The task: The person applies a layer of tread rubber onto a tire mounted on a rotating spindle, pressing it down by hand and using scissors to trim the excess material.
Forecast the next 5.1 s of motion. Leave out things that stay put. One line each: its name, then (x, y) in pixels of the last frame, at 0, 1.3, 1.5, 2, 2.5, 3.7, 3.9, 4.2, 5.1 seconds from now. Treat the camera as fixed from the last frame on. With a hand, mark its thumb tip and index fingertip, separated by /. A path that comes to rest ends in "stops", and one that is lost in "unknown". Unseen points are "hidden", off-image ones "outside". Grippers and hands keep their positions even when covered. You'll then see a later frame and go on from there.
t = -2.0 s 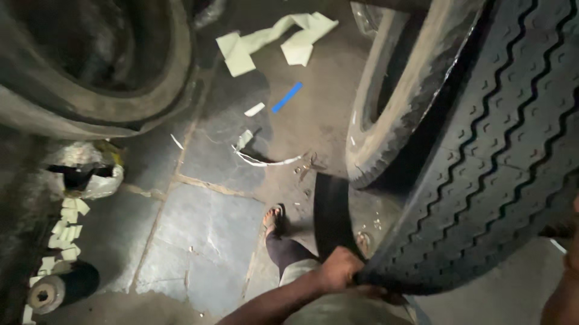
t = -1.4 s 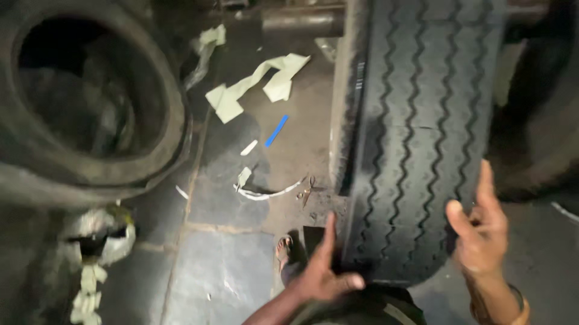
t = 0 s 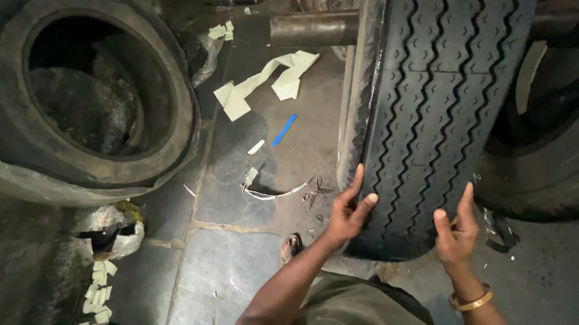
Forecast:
black tread rubber strip: (434, 122) (429, 114) (427, 111) (435, 87) (434, 102) (442, 119) (436, 125) (428, 139) (472, 164)
tire casing: (360, 99) (355, 91) (353, 93) (357, 82) (357, 87) (357, 161) (354, 155) (354, 151) (369, 104)
left hand: (373, 198)/(360, 167) (365, 205)/(350, 178) (363, 205)/(348, 178) (364, 205)/(351, 178) (364, 213)/(347, 186) (415, 31)/outside outside outside (419, 256)/(398, 173)
right hand: (439, 211)/(469, 186) (446, 221)/(462, 212) (427, 250)/(446, 240) (383, 206)/(402, 180) (417, 219)/(479, 178) (411, 263)/(431, 247) (401, 249)/(413, 229) (406, 265)/(412, 252) (491, 290)/(499, 264)

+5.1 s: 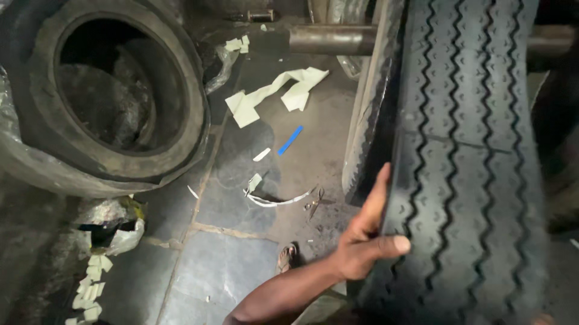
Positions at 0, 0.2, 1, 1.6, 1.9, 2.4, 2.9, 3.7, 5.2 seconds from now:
black tread rubber strip: (466, 162) (476, 175) (446, 150) (438, 137) (440, 134) (408, 135) (431, 133) (423, 127) (443, 119)
tire casing: (375, 108) (375, 108) (375, 108) (375, 108) (375, 108) (351, 90) (360, 110) (352, 105) (363, 85)
left hand: (408, 244)/(389, 166) (405, 252)/(386, 160) (378, 233)/(362, 183) (371, 219)/(359, 184) (370, 216)/(357, 182) (360, 218)/(343, 186) (366, 208)/(338, 175) (360, 208)/(336, 178) (388, 137)/(358, 114)
right hand: (491, 295)/(499, 270) (508, 294)/(530, 262) (456, 266)/(488, 235) (431, 251)/(459, 227) (428, 246)/(457, 225) (416, 247)/(442, 226) (413, 234)/(441, 217) (413, 232)/(426, 225) (427, 231)/(430, 239)

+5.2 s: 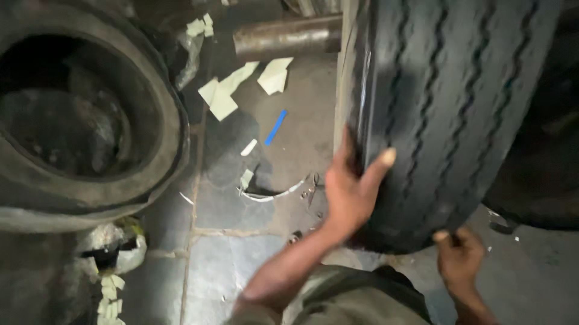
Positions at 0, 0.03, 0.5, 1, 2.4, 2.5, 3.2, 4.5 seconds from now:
black tread rubber strip: (448, 122) (450, 124) (458, 150) (454, 162) (474, 201) (464, 201) (438, 134) (415, 143)
tire casing: (353, 95) (353, 93) (346, 199) (363, 156) (347, 140) (347, 140) (347, 140) (353, 95)
left hand: (387, 158)/(350, 129) (390, 156)/(351, 123) (411, 82)/(364, 23) (411, 16)/(398, 17) outside/(367, 234) outside/(354, 235) (376, 221)/(356, 184) (354, 288)/(335, 256)
right hand: (437, 238)/(441, 246) (440, 238)/(446, 245) (500, 248)/(513, 223) (456, 281)/(459, 266) (506, 300)/(548, 241) (505, 299)/(546, 236) (450, 229)/(485, 197) (431, 280)/(464, 251)

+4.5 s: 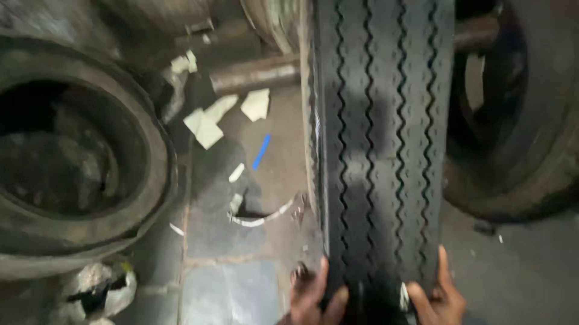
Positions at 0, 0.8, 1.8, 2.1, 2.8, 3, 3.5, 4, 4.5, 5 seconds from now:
black tread rubber strip: (382, 149) (401, 128) (378, 109) (389, 99) (401, 113) (408, 119) (392, 131) (397, 138) (401, 138) (390, 127)
tire casing: (312, 117) (317, 123) (311, 100) (317, 101) (321, 101) (324, 103) (310, 98) (327, 183) (315, 126) (315, 126)
left hand: (340, 292)/(319, 264) (350, 222)/(332, 196) (339, 205)/(322, 185) (341, 211)/(327, 188) (356, 219)/(337, 195) (359, 174)/(335, 145) (351, 118)/(319, 85) (344, 37)/(323, 37) (363, 238)/(354, 213) (349, 221)/(330, 195)
right hand: (410, 276)/(437, 245) (404, 220)/(432, 194) (392, 256)/(406, 246) (334, 250)/(358, 244) (399, 236)/(428, 222) (412, 191)/(449, 200) (427, 142)/(459, 155) (403, 228)/(436, 204) (438, 235)/(435, 237) (404, 215)/(428, 184)

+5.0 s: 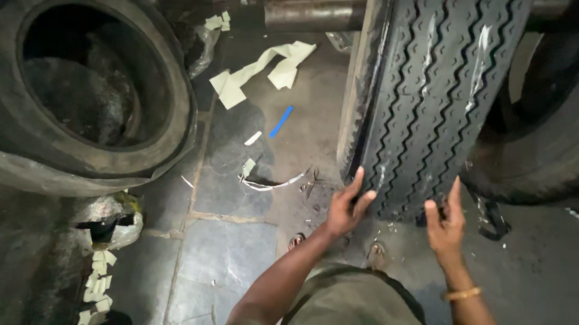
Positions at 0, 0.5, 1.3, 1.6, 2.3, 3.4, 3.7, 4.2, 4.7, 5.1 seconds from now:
black tread rubber strip: (434, 113) (431, 114) (427, 109) (436, 102) (438, 101) (429, 95) (436, 73) (391, 128) (381, 164) (416, 162)
tire casing: (362, 95) (363, 97) (361, 85) (372, 64) (370, 112) (373, 123) (370, 114) (348, 173) (320, 127) (345, 175)
left hand: (373, 196)/(360, 168) (371, 188)/(358, 162) (367, 190)/(353, 163) (396, 114)/(379, 78) (428, 2)/outside (406, 76)/(391, 22) (385, 57)/(370, 21) (336, 124)/(339, 99) (337, 195)/(325, 164) (274, 284)/(266, 272)
right hand: (428, 202)/(457, 177) (427, 194)/(460, 175) (427, 198)/(455, 180) (474, 121)/(506, 97) (544, 12)/(543, 11) (520, 55)/(530, 46) outside/(578, 197) (435, 286)/(430, 288) (367, 264)/(369, 268) (316, 239)/(319, 243)

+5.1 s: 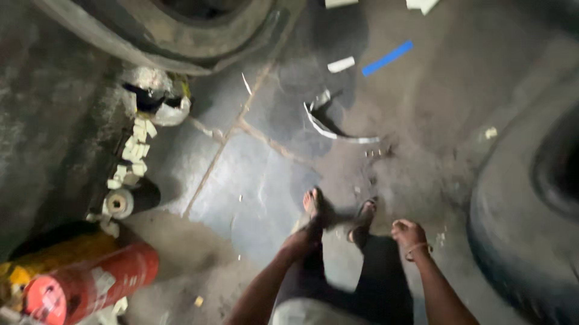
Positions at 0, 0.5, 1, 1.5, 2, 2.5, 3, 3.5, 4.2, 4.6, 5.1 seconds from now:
large brass-handled scissors: (378, 153) (378, 153) (411, 143) (403, 153) (444, 257) outside outside outside outside outside outside
white-backed strip: (326, 133) (326, 133) (319, 122) (367, 143) (423, 268) outside outside outside outside outside outside
left hand: (320, 236)/(314, 216) (323, 145)/(324, 137) (342, 129)/(344, 128) (379, 157)/(376, 141) (403, 281)/(422, 260) outside outside outside outside outside outside
right hand: (389, 215)/(388, 218) (385, 146)/(385, 140) (393, 150)/(391, 141) (401, 137)/(400, 141) (441, 291)/(495, 265) outside outside outside outside outside outside

